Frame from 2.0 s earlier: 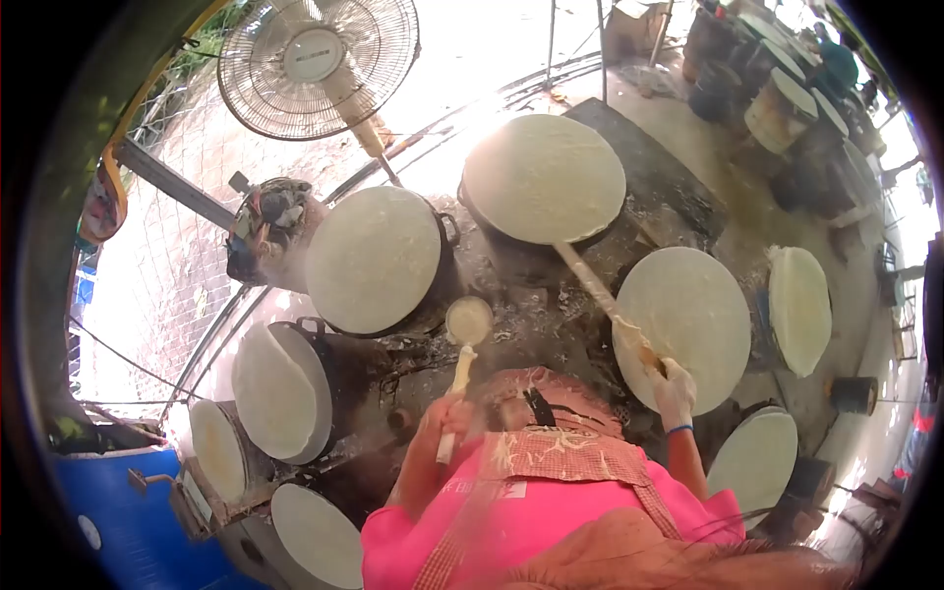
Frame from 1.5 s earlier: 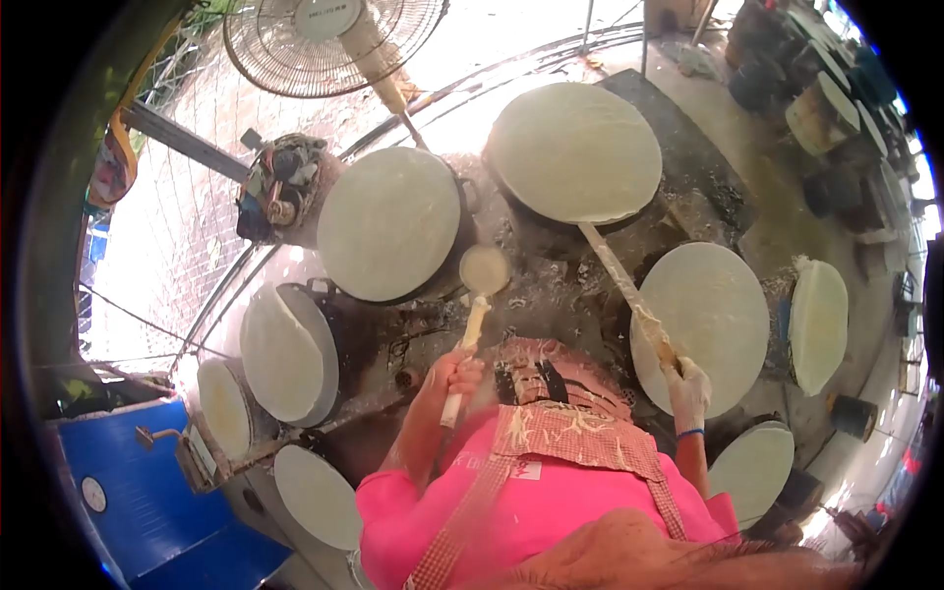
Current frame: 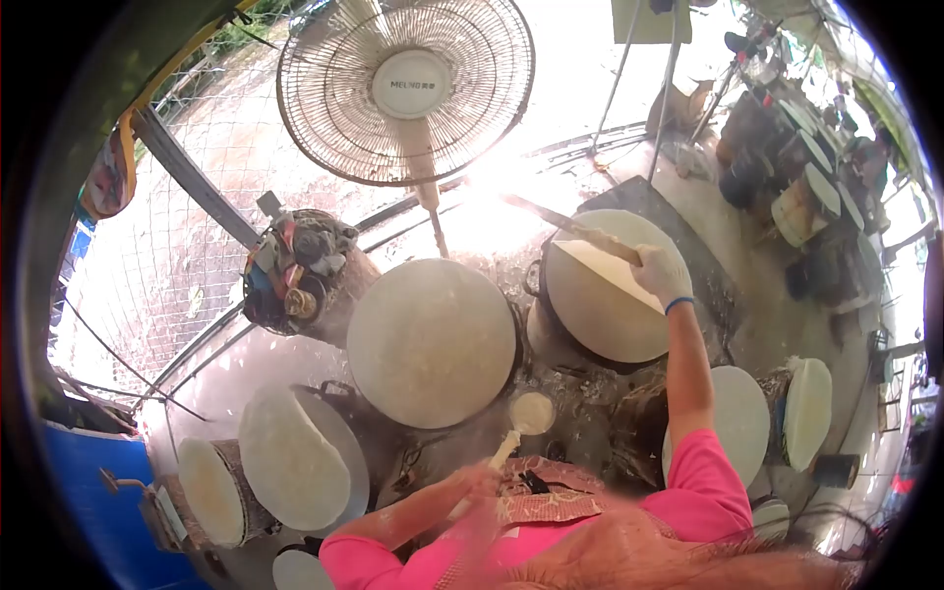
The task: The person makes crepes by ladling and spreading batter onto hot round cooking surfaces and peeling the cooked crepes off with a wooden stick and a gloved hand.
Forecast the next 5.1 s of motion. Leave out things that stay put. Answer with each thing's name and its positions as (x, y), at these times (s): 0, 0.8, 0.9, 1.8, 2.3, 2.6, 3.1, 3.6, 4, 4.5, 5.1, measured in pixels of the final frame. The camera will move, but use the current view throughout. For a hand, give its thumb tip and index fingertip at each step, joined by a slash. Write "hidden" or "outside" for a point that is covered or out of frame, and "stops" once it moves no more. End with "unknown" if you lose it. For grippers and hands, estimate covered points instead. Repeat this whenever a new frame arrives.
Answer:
ladle with wooden handle: (512, 440) (517, 444) (519, 445) (597, 445) (683, 451) (679, 456) (512, 487) (439, 514) (465, 534) (466, 552) outside
long flat wooden stick: (572, 227) (610, 152) (616, 144) (891, 349) (837, 469) (832, 450) (603, 324) (576, 428) (543, 424) (502, 477) (437, 548)
thin round crepe: (619, 263) (642, 244) (649, 238) (823, 318) (804, 414) (808, 410) (808, 410) (808, 410) (808, 410) (808, 410) hidden
left hand: (501, 473)/(500, 472) (507, 473)/(508, 465) (508, 473)/(509, 467) (576, 475)/(570, 483) (668, 472)/(667, 488) (663, 482)/(659, 496) (507, 509)/(503, 520) (435, 542)/(435, 551) (458, 569)/(461, 575) (470, 589)/outside outside
right hand: (637, 263)/(639, 259) (676, 219)/(679, 216) (683, 214)/(687, 212) (858, 367)/(854, 368) (810, 468)/(806, 468) (807, 461)/(803, 470) (600, 336)/(592, 353) (625, 481)/(632, 478) (566, 408)/(569, 403) (546, 389)/(549, 380) (489, 513)/(482, 500)

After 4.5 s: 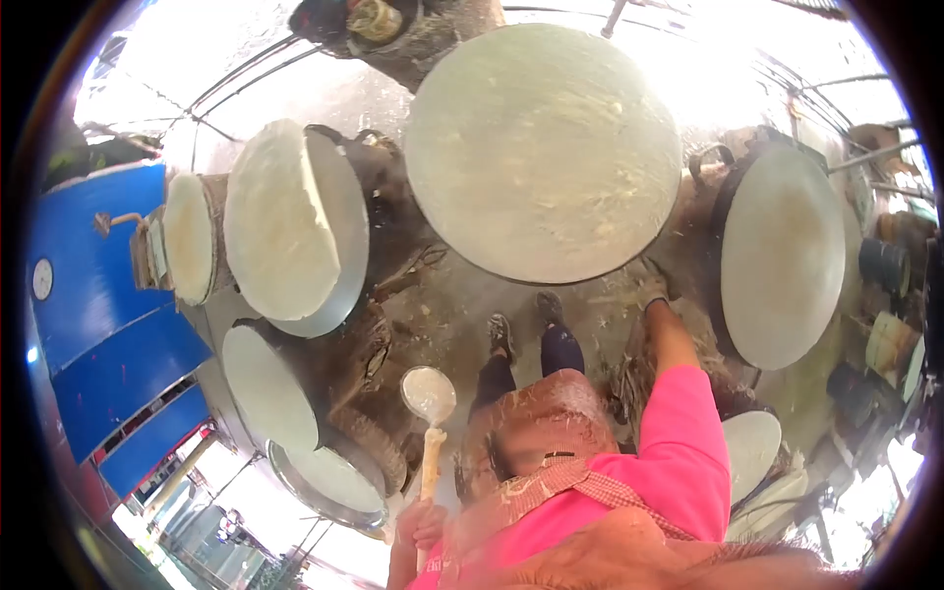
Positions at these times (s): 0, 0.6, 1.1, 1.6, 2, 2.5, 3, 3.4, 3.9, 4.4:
ladle with wooden handle: (434, 441) (389, 517) (361, 530) (332, 526) (326, 531) (317, 510) (305, 511) (299, 518) (336, 518) (340, 540)
long flat wooden stick: (521, 351) (404, 401) (261, 251) (191, 164) (96, 301) (67, 308) (196, 329) (189, 354) (288, 491) (336, 512)
thin round crepe: (277, 221) (277, 221) (277, 231) (291, 210) (215, 252) (135, 208) (184, 246) stops
left hand: (414, 489)/(417, 498) (415, 539)/(418, 546) (383, 550)/(384, 556) (356, 546)/(355, 547) (349, 549)/(353, 554) (338, 525)/(345, 536) (316, 519)/(319, 524) (320, 538)/(319, 535) (349, 524)/(348, 517) (343, 541)/(346, 542)
right hand: (629, 284)/(636, 276) (486, 404)/(487, 381) (315, 297)/(335, 278) (257, 201)/(271, 182) (144, 308)/(147, 287) (74, 273)/(74, 259) (192, 285)/(185, 281) (199, 330)/(192, 314) (273, 479)/(269, 468) (338, 517)/(335, 506)

